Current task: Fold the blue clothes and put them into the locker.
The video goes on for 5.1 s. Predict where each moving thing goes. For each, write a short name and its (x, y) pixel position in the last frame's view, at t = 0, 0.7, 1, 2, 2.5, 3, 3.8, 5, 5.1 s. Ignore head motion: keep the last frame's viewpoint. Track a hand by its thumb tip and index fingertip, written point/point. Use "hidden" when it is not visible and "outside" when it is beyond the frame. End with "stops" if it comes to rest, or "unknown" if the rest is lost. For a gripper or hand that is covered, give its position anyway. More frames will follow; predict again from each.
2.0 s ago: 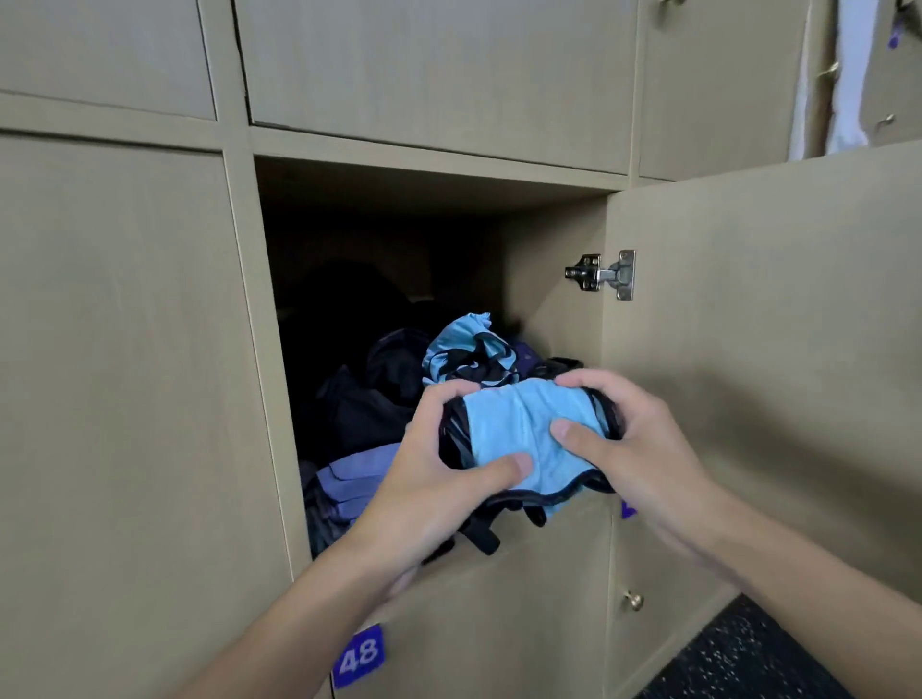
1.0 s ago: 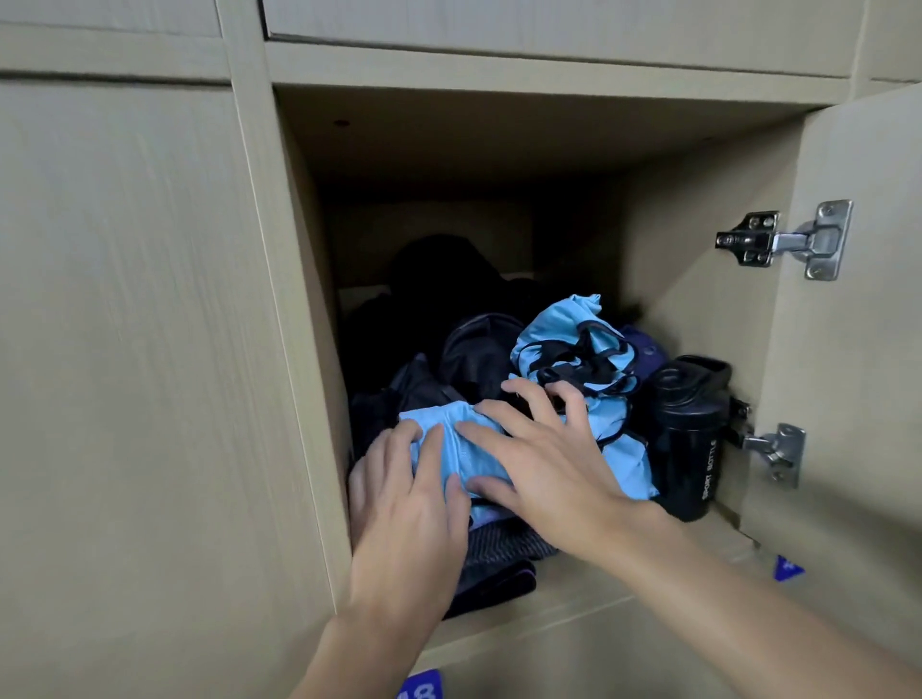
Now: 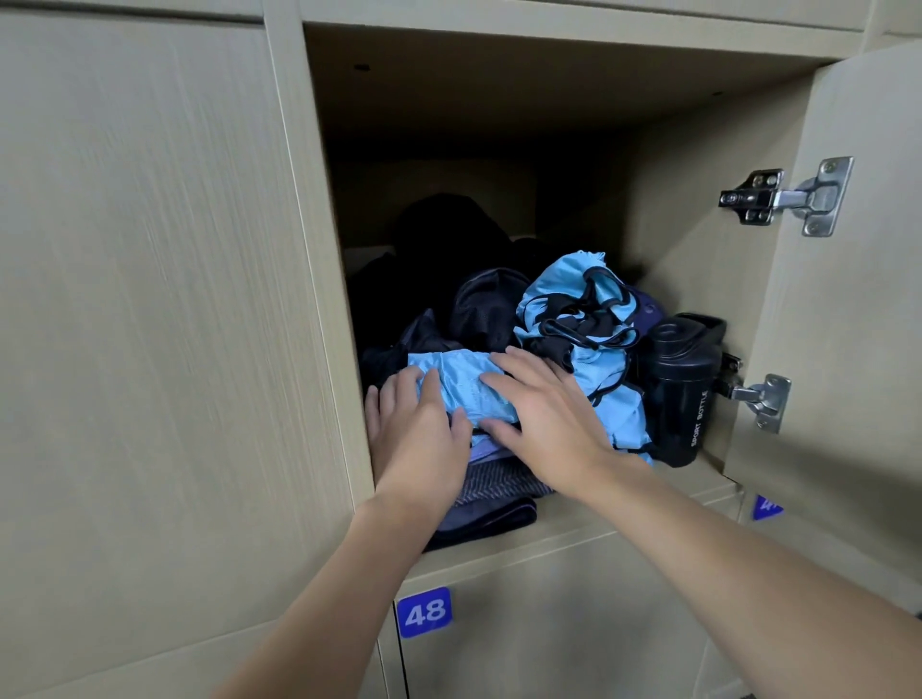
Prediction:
light blue vest with black trim: (461, 389) (482, 419) (480, 423) (443, 384) (432, 382) (443, 384) (428, 414) stops
left hand: (454, 398)/(426, 359) (471, 420)/(447, 361) (461, 433)/(446, 352) (441, 396)/(410, 367) (434, 410)/(407, 382) (447, 411)/(407, 379) (555, 559)/(543, 525) outside outside
right hand: (482, 417)/(481, 371) (517, 480)/(511, 408) (493, 477)/(489, 401) (461, 406)/(452, 363) (449, 399)/(443, 358) (486, 422)/(474, 365) (592, 565)/(580, 499) outside outside

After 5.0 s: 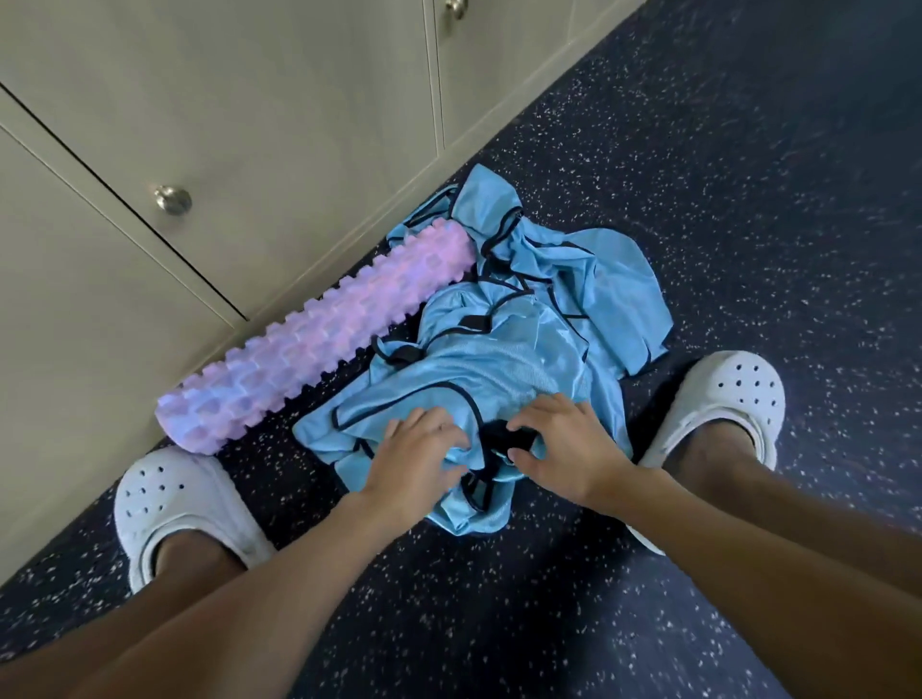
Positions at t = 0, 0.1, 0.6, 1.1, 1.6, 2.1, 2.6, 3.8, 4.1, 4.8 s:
light blue vest with black trim: (468, 411) (470, 409) (468, 432) (455, 443) hidden hidden hidden hidden hidden hidden
left hand: (470, 462)/(469, 442) (458, 446)/(459, 448) (448, 500)/(445, 496) (461, 420)/(457, 397) unknown
right hand: (506, 444)/(503, 418) (510, 444)/(506, 416) (475, 509)/(466, 482) (468, 373)/(452, 375) unknown

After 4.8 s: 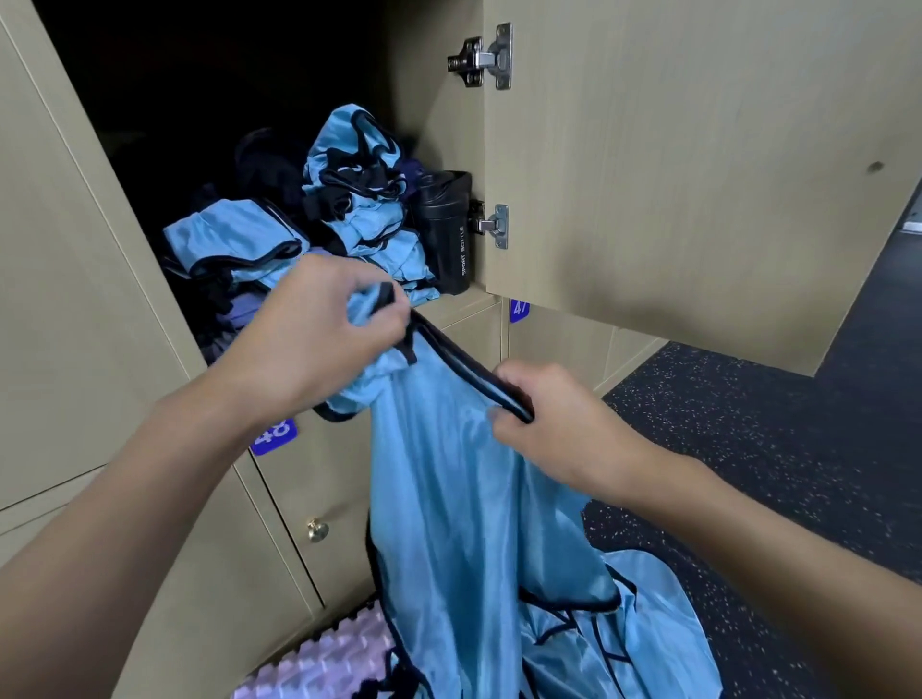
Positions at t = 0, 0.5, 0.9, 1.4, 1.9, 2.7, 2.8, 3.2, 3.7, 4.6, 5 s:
light blue vest with black trim: (461, 497) (468, 526) (434, 501) (457, 492) (475, 505) (461, 477) (463, 473) (466, 474) (467, 497) (473, 488) (486, 493)
left hand: (401, 307)/(393, 330) (474, 418)/(470, 412) (395, 377)/(398, 367) (440, 375)/(435, 377) (518, 384)/(516, 375) (454, 303)/(452, 308) (452, 303)/(457, 282) (461, 314)/(456, 308) (532, 361)/(513, 338) (452, 321)/(464, 315) (470, 320)/(485, 242)
right hand: (497, 406)/(506, 417) (466, 406)/(475, 418) (490, 396)/(513, 405) (514, 383)/(510, 377) (513, 357)/(506, 308) (527, 352)/(523, 318) (540, 332)/(537, 337) (534, 336)/(539, 345) (533, 364)/(488, 331) (539, 330)/(539, 348) (492, 380)/(484, 377)

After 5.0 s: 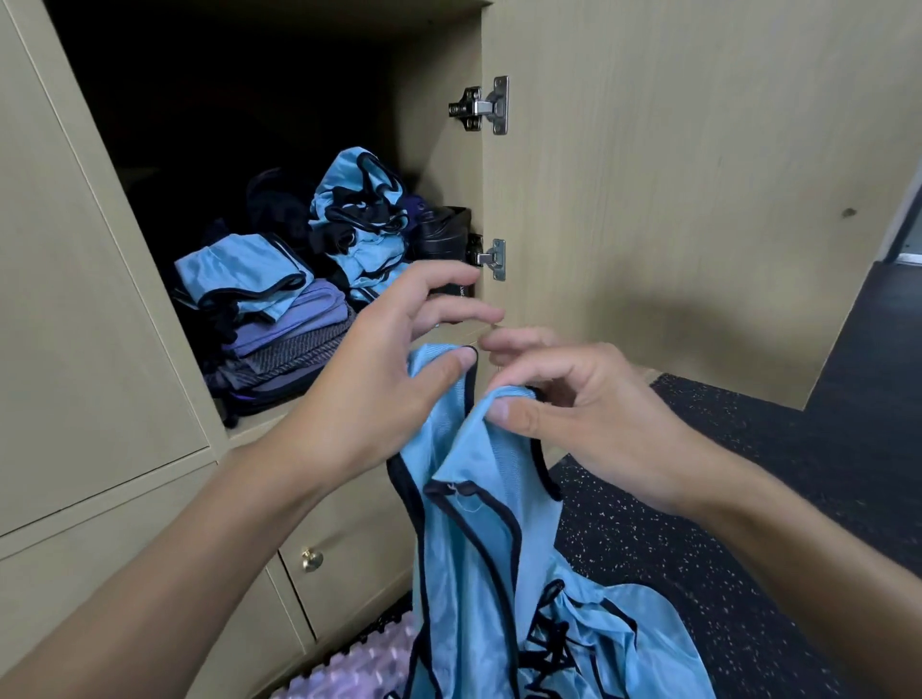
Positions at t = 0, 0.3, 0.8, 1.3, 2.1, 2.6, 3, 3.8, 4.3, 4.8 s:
light blue vest with black trim: (475, 526) (487, 526) (524, 490) (501, 462) (517, 447) (537, 492) (488, 468) (501, 485) (486, 466) (530, 463)
left hand: (463, 356)/(477, 283) (484, 358)/(502, 285) (491, 368)/(465, 369) (438, 264)/(436, 253) (454, 308)/(368, 240) (504, 387)/(464, 271) (478, 336)/(411, 258) (504, 353)/(460, 294) (447, 318)/(400, 290) (490, 369)/(422, 317)
right hand: (482, 415)/(475, 411) (476, 402)/(469, 407) (513, 332)/(540, 351) (520, 291)/(544, 280) (517, 328)/(558, 214) (549, 307)/(577, 229) (521, 369)/(546, 253) (508, 369)/(550, 244) (474, 387)/(533, 258) (526, 334)/(605, 230)

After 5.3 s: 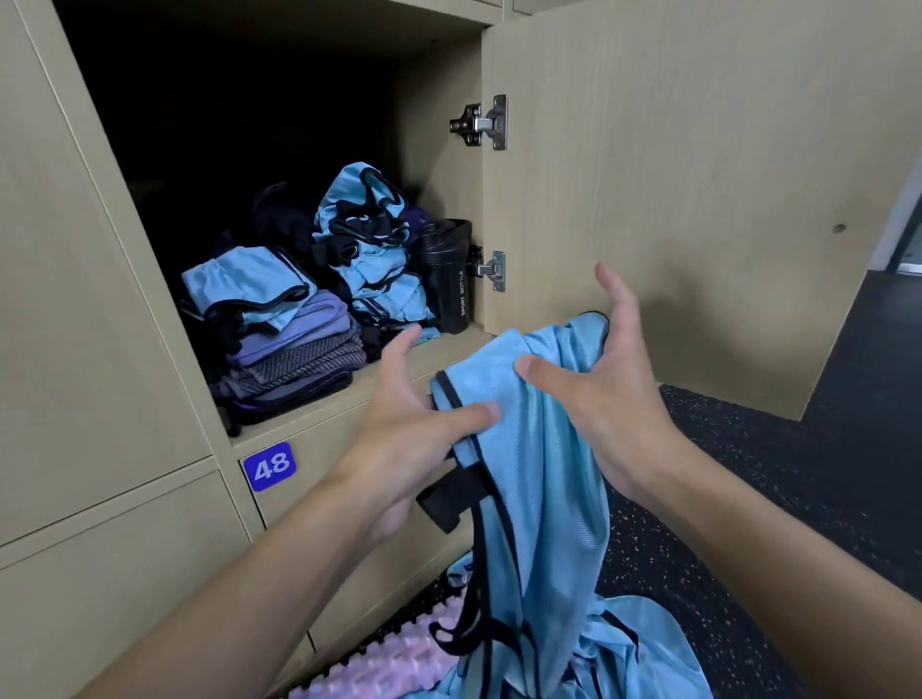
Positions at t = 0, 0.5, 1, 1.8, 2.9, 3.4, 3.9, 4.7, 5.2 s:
light blue vest with black trim: (530, 483) (483, 495) (482, 479) (500, 465) (488, 466) (476, 480) (481, 480) (495, 498) (478, 454)
left hand: (505, 408)/(433, 322) (413, 350)/(386, 310) (467, 372)/(454, 293) (455, 369)/(402, 316) (407, 331)/(377, 272) (423, 395)/(411, 360) (423, 386)/(396, 405) (507, 409)/(472, 368) (442, 328)/(430, 314)
right hand: (514, 358)/(591, 258) (518, 358)/(582, 273) (466, 422)/(520, 290) (514, 393)/(564, 296) (569, 359)/(571, 338) (550, 395)/(562, 376) (567, 377)/(574, 391) (492, 445)/(458, 414) (469, 459)/(502, 344)

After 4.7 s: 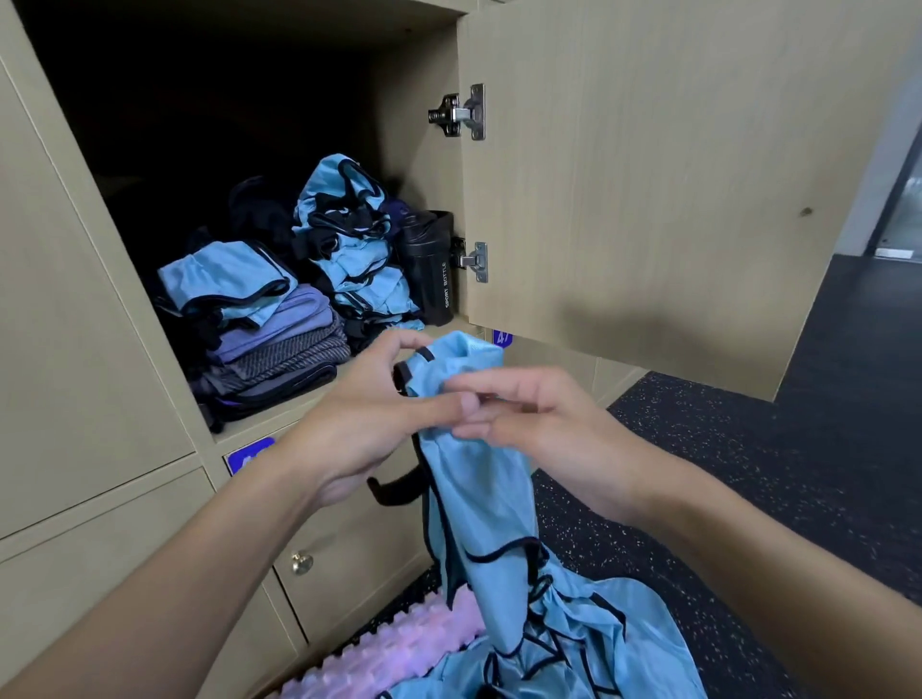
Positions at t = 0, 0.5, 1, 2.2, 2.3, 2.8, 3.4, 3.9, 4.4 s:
light blue vest with black trim: (475, 483) (458, 441) (460, 463) (475, 419) (480, 407) (507, 412) (501, 416) (591, 408) (547, 348)
left hand: (485, 395)/(451, 356) (419, 317)/(408, 304) (455, 369)/(378, 286) (459, 356)/(423, 305) (459, 349)/(406, 297) (505, 440)/(479, 340) (485, 410)/(478, 350) (585, 412)/(575, 379) (550, 347)/(503, 297)
right hand: (472, 432)/(437, 402) (448, 445)/(481, 332) (467, 398)/(521, 288) (473, 419)/(504, 287) (479, 397)/(527, 271) (505, 374)/(505, 314) (516, 440)/(510, 408) (606, 399)/(620, 338) (580, 339)/(587, 296)

